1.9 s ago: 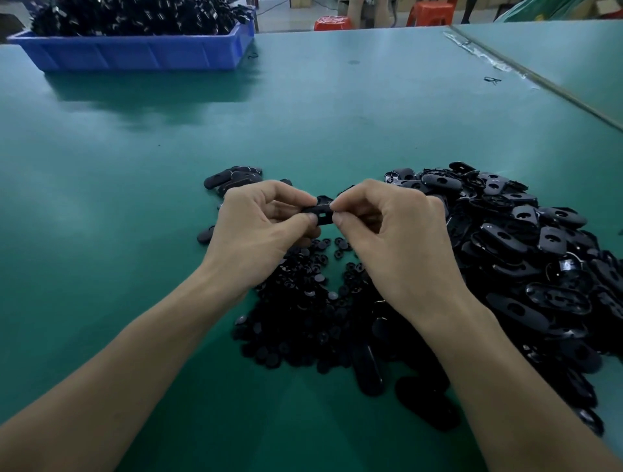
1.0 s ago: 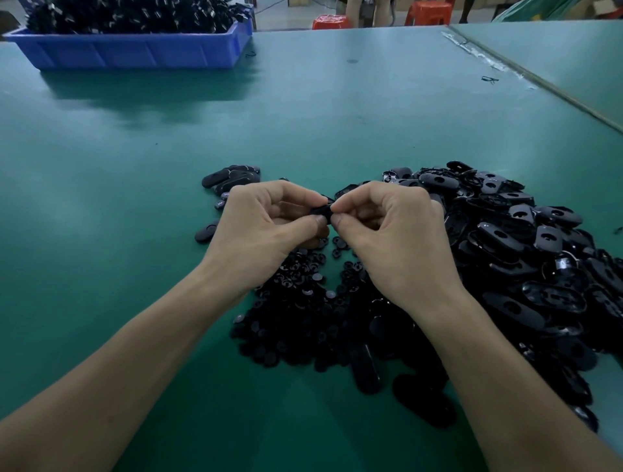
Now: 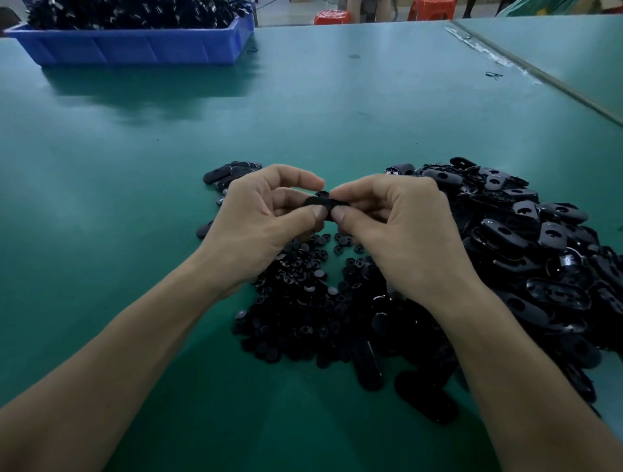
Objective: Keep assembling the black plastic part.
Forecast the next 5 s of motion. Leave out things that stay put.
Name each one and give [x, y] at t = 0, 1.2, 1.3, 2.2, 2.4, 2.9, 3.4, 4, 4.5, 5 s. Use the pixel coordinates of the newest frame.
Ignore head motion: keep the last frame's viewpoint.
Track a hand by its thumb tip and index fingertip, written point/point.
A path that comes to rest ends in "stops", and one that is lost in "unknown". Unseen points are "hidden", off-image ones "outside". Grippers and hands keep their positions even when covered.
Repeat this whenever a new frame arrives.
black oval plastic shell: [324, 204] [281, 192] [269, 194] hidden hidden hidden hidden hidden hidden hidden
black oval plastic shell: hidden [330, 200] [330, 200] [323, 199] [329, 208] [332, 205] [328, 203] [306, 196] [313, 202] [320, 207]
left hand: [322, 213]/[322, 190] [278, 191]/[276, 178] [271, 191]/[267, 179] [301, 185]/[299, 177] [315, 199]/[316, 197] [328, 214]/[325, 197] [314, 196]/[311, 198] [297, 195]/[299, 187] [306, 206]/[307, 193] [314, 212]/[315, 197]
right hand: [334, 208]/[326, 196] [373, 191]/[353, 173] [376, 190]/[360, 172] [337, 184]/[317, 190] [339, 195]/[321, 195] [344, 202]/[334, 193] [339, 201]/[336, 185] [342, 240]/[335, 238] [339, 204]/[333, 200] [341, 202]/[333, 197]

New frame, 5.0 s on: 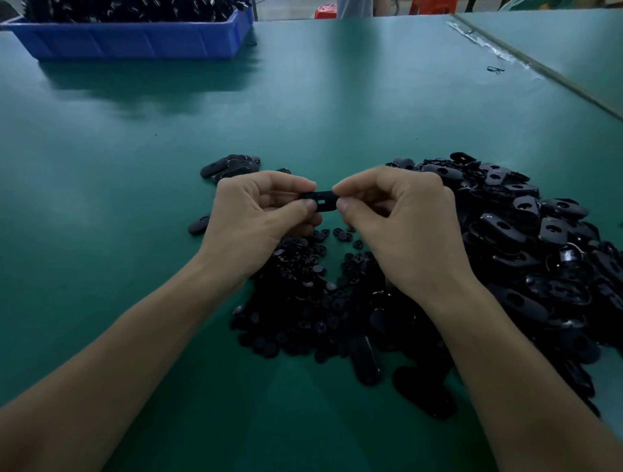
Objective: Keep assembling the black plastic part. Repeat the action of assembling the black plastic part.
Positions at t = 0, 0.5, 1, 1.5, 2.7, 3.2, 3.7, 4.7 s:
black oval plastic shell: [319, 201] [322, 196] [326, 198] [327, 196] [331, 208] [332, 210] [315, 203] [256, 197]
left hand: [313, 207]/[313, 192] [324, 210]/[323, 190] [327, 212]/[330, 190] [328, 212]/[330, 190] [329, 211]/[328, 197] [336, 215]/[335, 199] [313, 205]/[313, 190] [276, 183]/[274, 185]
right hand: [340, 197]/[332, 191] [333, 202]/[330, 193] [338, 201]/[336, 196] [338, 200]/[337, 197] [340, 212]/[328, 200] [342, 213]/[336, 206] [355, 210]/[336, 185] [354, 196]/[326, 182]

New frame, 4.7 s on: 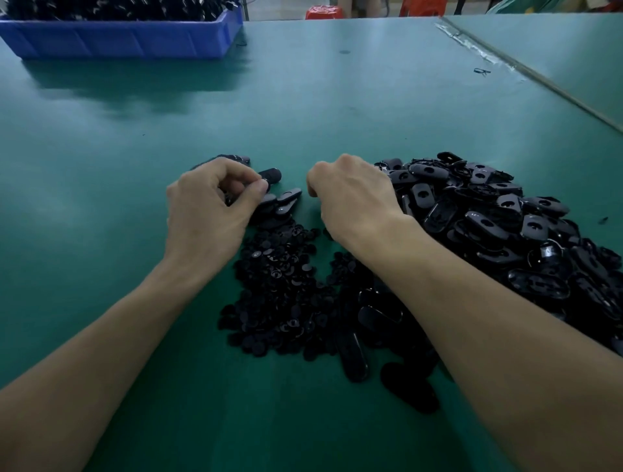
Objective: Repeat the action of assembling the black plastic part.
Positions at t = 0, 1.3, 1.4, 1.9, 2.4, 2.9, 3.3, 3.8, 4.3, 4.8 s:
black oval plastic shell: hidden [306, 186] [305, 187] [302, 191] [296, 192] [297, 195] [308, 203] [311, 204] [322, 205] [324, 211]
left hand: [264, 182]/[262, 183] [298, 186]/[300, 175] [295, 187]/[299, 176] [292, 189]/[295, 177] [288, 191]/[289, 178] [290, 193]/[292, 182] [304, 202]/[306, 190] [311, 206]/[312, 194] [319, 212]/[320, 197] [325, 220]/[329, 201]
right hand: [342, 194]/[314, 180] [333, 203]/[329, 196] [322, 222]/[322, 222] [315, 237]/[314, 236] [316, 222]/[303, 209] [327, 204]/[313, 199] [326, 202]/[316, 197] [321, 212]/[313, 206] [331, 208]/[340, 196] [331, 213]/[353, 206]

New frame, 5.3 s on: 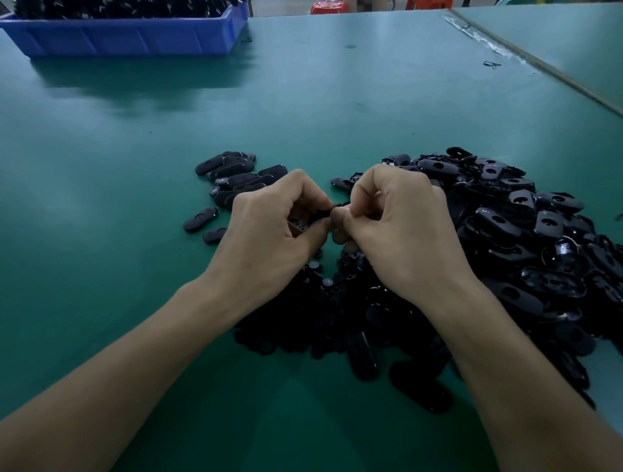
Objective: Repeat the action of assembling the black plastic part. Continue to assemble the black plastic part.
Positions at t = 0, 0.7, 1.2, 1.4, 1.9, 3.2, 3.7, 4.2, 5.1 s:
black oval plastic shell: [332, 210] [324, 207] [324, 212] [320, 212] [257, 183] [243, 192] [243, 193] [242, 193] hidden
left hand: [332, 217]/[329, 207] [325, 214]/[321, 197] [331, 221]/[325, 197] [326, 220]/[321, 200] [258, 175]/[253, 161] [251, 176]/[242, 180] [252, 177]/[243, 182] [252, 178]/[243, 182] [256, 167]/[251, 173]
right hand: [341, 211]/[355, 218] [336, 209]/[329, 200] [337, 212]/[331, 202] [337, 212]/[326, 202] [334, 224]/[329, 228] [329, 334]/[338, 269] [333, 327]/[347, 280] [326, 343]/[339, 284] [340, 245]/[344, 239]

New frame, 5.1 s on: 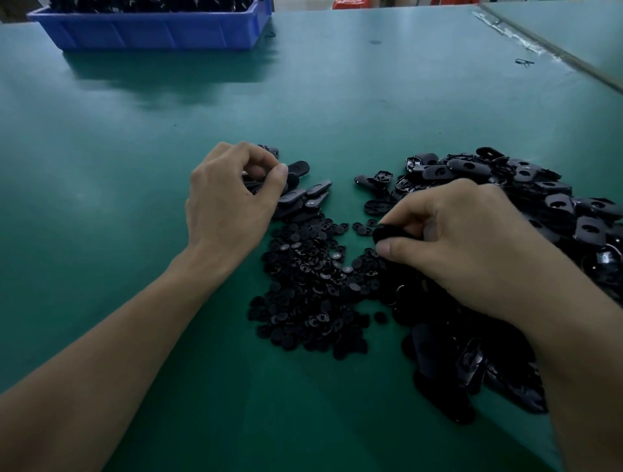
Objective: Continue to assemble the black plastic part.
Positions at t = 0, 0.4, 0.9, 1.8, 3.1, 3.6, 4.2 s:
black oval plastic shell: [393, 235] [406, 220] [421, 218] [392, 210] [321, 168] [330, 178] [330, 184]
left hand: [283, 162]/[279, 168] [363, 179]/[362, 181] [370, 207]/[371, 205] [377, 196]/[369, 187] [312, 172]/[320, 160] [320, 181]/[323, 170] [321, 186]/[324, 174]
right hand: [368, 244]/[372, 239] [380, 230]/[393, 235] [400, 228]/[417, 227] [396, 198]/[402, 190] [337, 248]/[322, 239] [347, 226]/[341, 230] [358, 225]/[362, 231]

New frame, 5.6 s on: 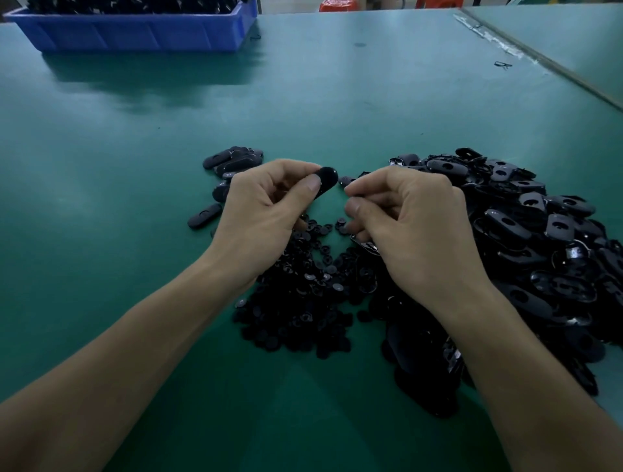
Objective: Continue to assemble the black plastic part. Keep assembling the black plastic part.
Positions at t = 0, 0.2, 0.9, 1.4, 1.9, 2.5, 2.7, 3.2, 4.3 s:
black oval plastic shell: [322, 181] [339, 189] [311, 194] [325, 198] [339, 196] [345, 194] [346, 192] [353, 196] [338, 194]
left hand: [315, 179]/[329, 172] [337, 200]/[339, 189] [326, 184]/[321, 186] [323, 189]/[313, 185] [327, 193]/[326, 182] [338, 202]/[338, 183] [336, 198]/[339, 179] [340, 203]/[346, 187] [337, 208]/[338, 188]
right hand: [352, 200]/[344, 192] [348, 199]/[344, 195] [356, 196]/[344, 186] [342, 195]/[343, 195] [355, 197]/[351, 180] [355, 193]/[351, 186] [358, 192]/[361, 184] [354, 195]/[379, 192] [350, 197]/[339, 185]

